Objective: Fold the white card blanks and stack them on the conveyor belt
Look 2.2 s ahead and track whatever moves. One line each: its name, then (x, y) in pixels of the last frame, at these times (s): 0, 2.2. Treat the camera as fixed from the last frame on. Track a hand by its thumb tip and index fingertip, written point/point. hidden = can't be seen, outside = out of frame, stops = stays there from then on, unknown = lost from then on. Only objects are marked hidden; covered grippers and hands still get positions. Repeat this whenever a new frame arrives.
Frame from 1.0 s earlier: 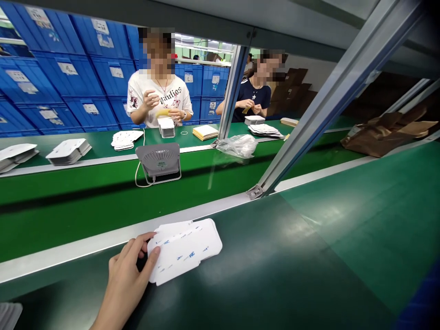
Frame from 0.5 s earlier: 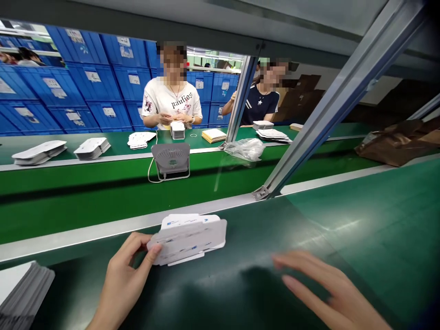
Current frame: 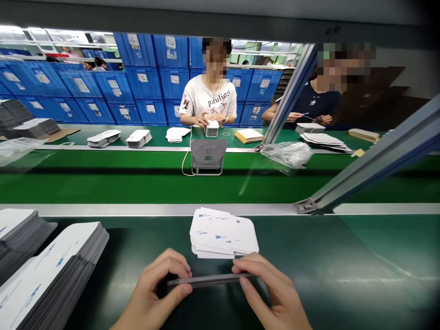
white card blank with blue print: (208, 280) (225, 319)
left hand: (188, 281)/(187, 287) (208, 294)/(214, 291)
right hand: (244, 279)/(233, 267) (235, 287)/(235, 300)

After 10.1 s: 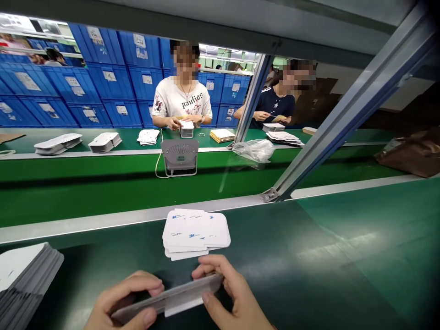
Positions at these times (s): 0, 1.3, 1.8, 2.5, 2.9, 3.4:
white card blank with blue print: (170, 299) (186, 319) (184, 314) (197, 320) (196, 319) (195, 315)
right hand: (204, 293)/(196, 264) (201, 313)/(189, 301) (204, 297)/(199, 300) (203, 296)/(203, 310) (202, 304)/(204, 313) (201, 289)/(203, 301)

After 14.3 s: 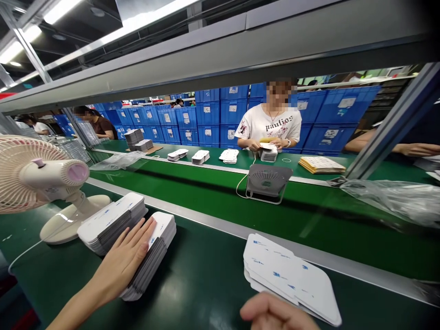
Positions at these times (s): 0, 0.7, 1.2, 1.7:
white card blank with blue print: (147, 241) (144, 242) (158, 234) (158, 234)
left hand: (146, 243)/(156, 221) (147, 236)/(154, 215) (233, 259)/(237, 249) (233, 257)/(234, 247)

